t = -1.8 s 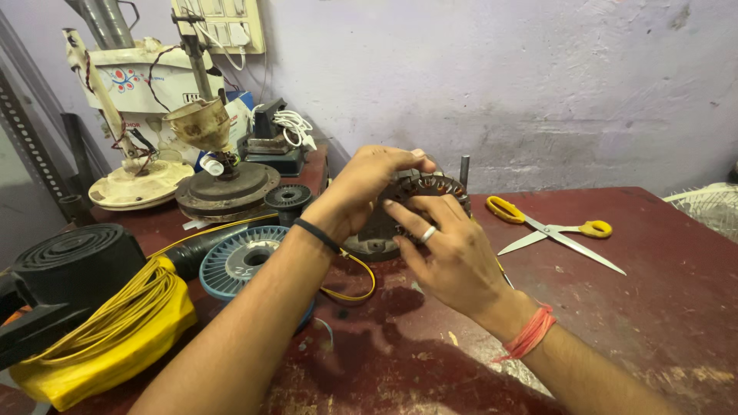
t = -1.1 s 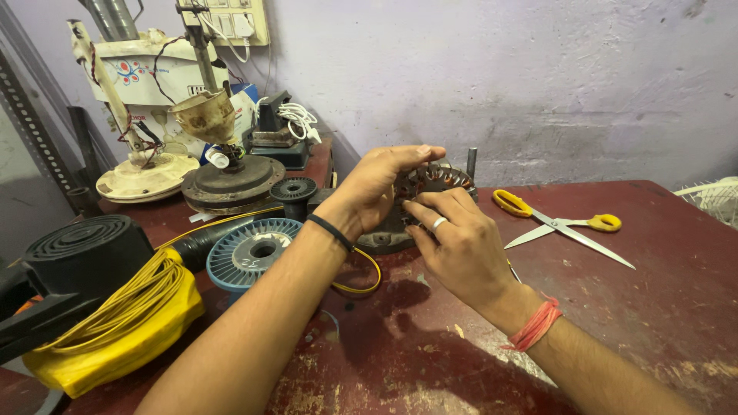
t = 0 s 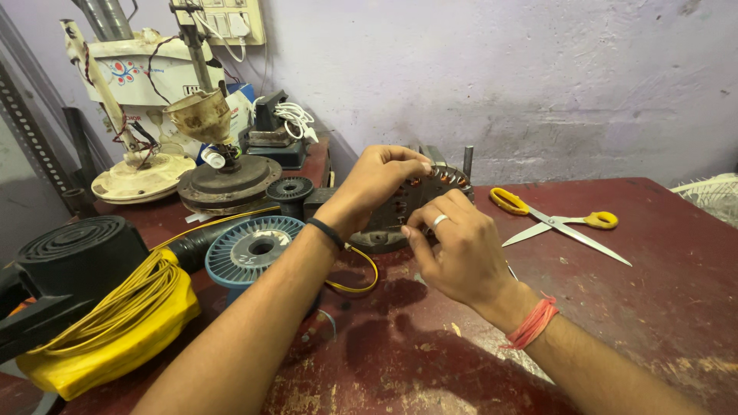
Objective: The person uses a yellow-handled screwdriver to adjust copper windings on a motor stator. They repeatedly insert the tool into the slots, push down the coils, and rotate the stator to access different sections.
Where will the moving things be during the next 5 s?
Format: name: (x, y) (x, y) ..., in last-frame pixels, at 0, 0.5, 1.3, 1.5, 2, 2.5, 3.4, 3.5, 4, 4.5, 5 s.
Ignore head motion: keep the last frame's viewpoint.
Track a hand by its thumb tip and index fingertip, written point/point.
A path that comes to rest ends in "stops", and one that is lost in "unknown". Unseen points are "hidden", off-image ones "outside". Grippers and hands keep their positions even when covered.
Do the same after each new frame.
yellow-handled screwdriver: (510, 267) (510, 267) (510, 267) (510, 267) (510, 267) (490, 238) (605, 143) (573, 173) (558, 168) (562, 174) (577, 205)
left hand: (425, 167)/(432, 170) (423, 173)/(429, 172) (429, 179)/(426, 174) (430, 179)/(427, 175) (436, 179)/(431, 172) (433, 182)/(433, 168) (434, 182)/(434, 174) (434, 182)/(433, 173) (435, 183)/(434, 174) (434, 183)/(434, 175) (431, 176)/(429, 169)
right hand: (407, 229)/(418, 230) (403, 247)/(410, 247) (376, 289)/(379, 285) (363, 302)/(368, 298) (476, 179)/(481, 186) (493, 246)/(512, 253) (521, 156)/(537, 152) (490, 172)/(500, 162) (478, 171)/(494, 164) (476, 170)/(487, 168) (493, 179)/(482, 169)

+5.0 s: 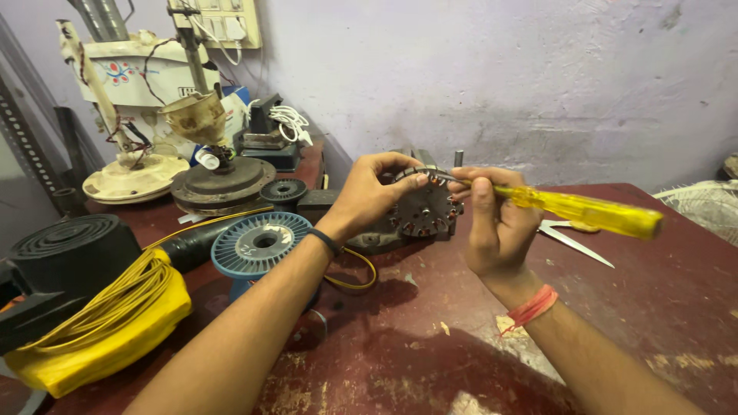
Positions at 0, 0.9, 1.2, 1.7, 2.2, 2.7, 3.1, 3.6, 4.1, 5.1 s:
yellow-handled screwdriver: (553, 203) (490, 260) (487, 263) (482, 258) (490, 255) (487, 262) (509, 258) (512, 259) (511, 259) (554, 159)
left hand: (422, 179)/(420, 173) (422, 184)/(423, 178) (423, 184)/(423, 177) (423, 182)/(422, 176) (426, 183)/(424, 176) (425, 181)/(423, 175) (424, 184)/(423, 174) (426, 186)/(425, 174) (423, 181)/(425, 174) (396, 233)/(372, 242)
right hand: (481, 182)/(471, 172) (445, 199)/(447, 188) (442, 201)/(444, 191) (440, 194)/(437, 185) (445, 191)/(441, 184) (445, 195)/(441, 188) (461, 191)/(448, 185) (463, 191)/(449, 192) (468, 190)/(454, 188) (503, 182)/(523, 178)

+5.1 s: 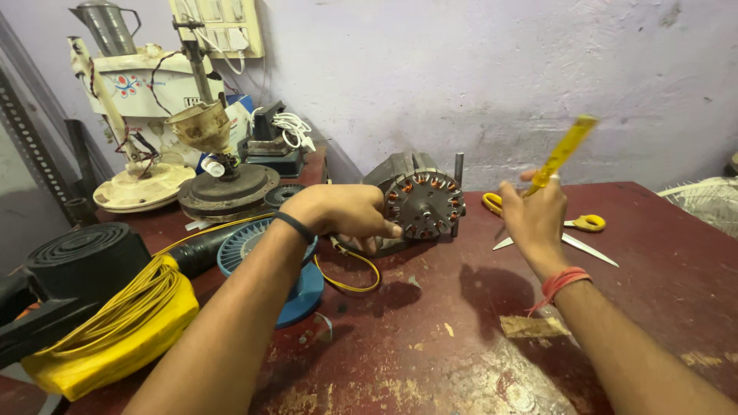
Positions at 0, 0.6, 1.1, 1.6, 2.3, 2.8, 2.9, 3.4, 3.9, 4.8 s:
yellow-handled screwdriver: (556, 159) (493, 224) (492, 230) (490, 241) stops
blue spool of copper wire: (268, 267) (268, 267) (278, 272) (281, 265) (272, 265) (270, 260) (265, 264) (272, 254) (258, 245) (258, 245)
thin copper wire strand: hidden hidden (382, 255) (396, 248) (394, 250) (389, 260) (388, 260) (386, 261) (413, 205) hidden
left hand: (400, 235)/(376, 246) (405, 232)/(373, 247) (335, 237)/(292, 231) (321, 254)/(298, 233) (298, 253)/(277, 232) (304, 238)/(274, 222) (289, 249)/(272, 230) (311, 229)/(283, 209) (392, 241)/(391, 246) (426, 163)/(426, 168)
right hand: (505, 183)/(525, 179) (495, 240)/(502, 233) (429, 222)/(431, 205) (370, 293)/(390, 295) (366, 298)/(382, 298) (357, 325)/(379, 324) (351, 332)/(373, 330) (342, 361)/(361, 355) (425, 231)/(424, 238) (423, 206)/(429, 196)

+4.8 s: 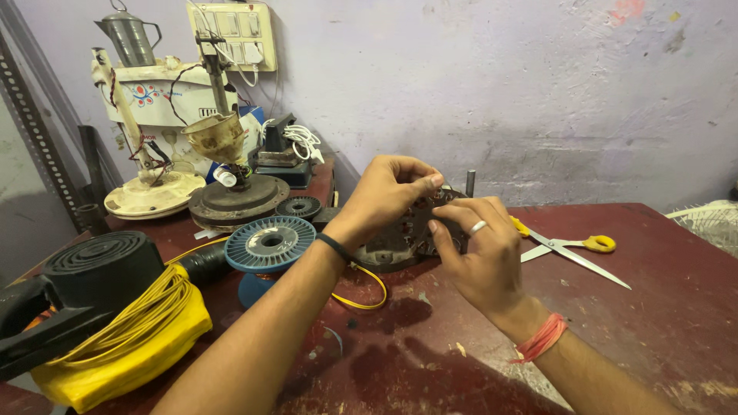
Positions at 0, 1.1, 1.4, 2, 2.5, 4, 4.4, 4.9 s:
left hand: (437, 179)/(436, 184) (427, 172)/(438, 187) (421, 163)/(438, 181) (424, 160)/(450, 197) (422, 159)/(447, 202) (428, 182)/(436, 189) (441, 203)/(442, 193) (440, 198)/(451, 169)
right hand: (435, 222)/(441, 213) (431, 229)/(438, 198) (433, 230)/(439, 204) (421, 237)/(427, 193) (403, 248)/(410, 198) (405, 287)/(429, 293) (396, 295)/(415, 298) (391, 291)/(409, 297)

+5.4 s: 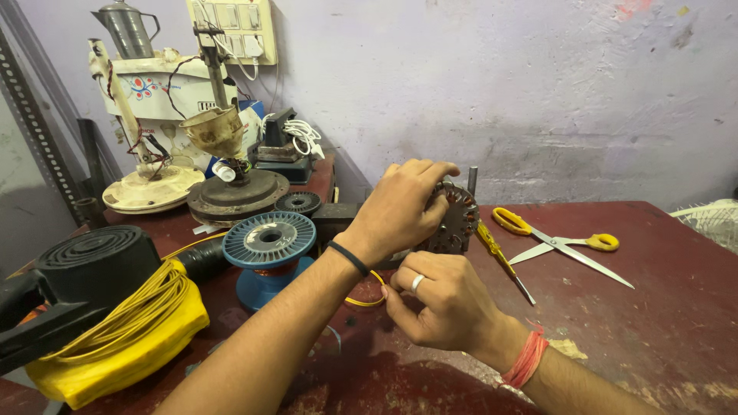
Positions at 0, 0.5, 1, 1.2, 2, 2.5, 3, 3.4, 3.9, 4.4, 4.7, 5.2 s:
yellow-handled screwdriver: (502, 258) (502, 258) (502, 258) (502, 258) (502, 258) (498, 252) (525, 36) (483, 69) (479, 75) (485, 71) (472, 81) (530, 123)
left hand: (442, 197)/(454, 171) (440, 194)/(452, 174) (432, 186)/(439, 164) (433, 181)/(437, 165) (429, 220)/(401, 235) (440, 213)/(431, 227) (441, 211)/(429, 229) (434, 211)/(425, 230) (432, 211)/(424, 230) (437, 208)/(423, 230) (434, 212)/(424, 229) (422, 222)/(423, 230)
right hand: (389, 291)/(405, 295) (388, 290)/(407, 294) (393, 287)/(415, 296) (394, 283)/(410, 289) (508, 218)/(523, 221) (510, 257)/(516, 267) (495, 116)/(490, 123) (449, 136)/(453, 142) (440, 141)/(443, 143) (447, 135)/(453, 139) (443, 146)/(448, 148) (454, 179)/(463, 177)

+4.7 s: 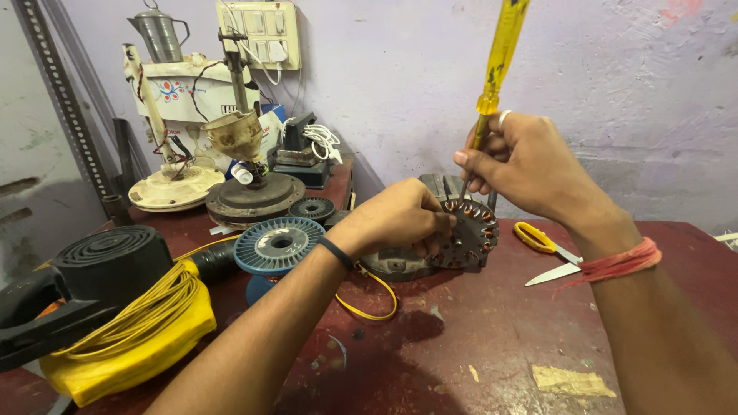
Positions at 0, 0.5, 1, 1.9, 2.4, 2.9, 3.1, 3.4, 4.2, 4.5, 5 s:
yellow-handled screwdriver: (491, 92) (553, 142) (580, 91) (462, 174) (515, 209) (522, 217) (628, 183) (711, 219) (570, 271) (566, 262) (526, 302)
thin copper wire strand: hidden hidden hidden hidden hidden (434, 276) (446, 258) (442, 245) (444, 223) stops
left hand: (450, 224)/(439, 241) (437, 234)/(437, 242) (423, 240)/(434, 250) (436, 256)/(429, 269) (431, 293)/(437, 309) (438, 196)/(433, 174) (448, 207)/(455, 180) (449, 211)/(461, 183) (441, 201)/(464, 177) (443, 194)/(466, 185) (445, 197)/(466, 190)
right hand: (462, 156)/(468, 158) (472, 192)/(482, 190) (496, 122)/(493, 120) (468, 215)/(463, 204) (490, 205)/(496, 199) (508, 228)/(519, 227) (568, 183)/(556, 201) (609, 171)/(588, 187) (510, 221)/(504, 222) (500, 213)/(492, 214) (476, 211)/(473, 214)

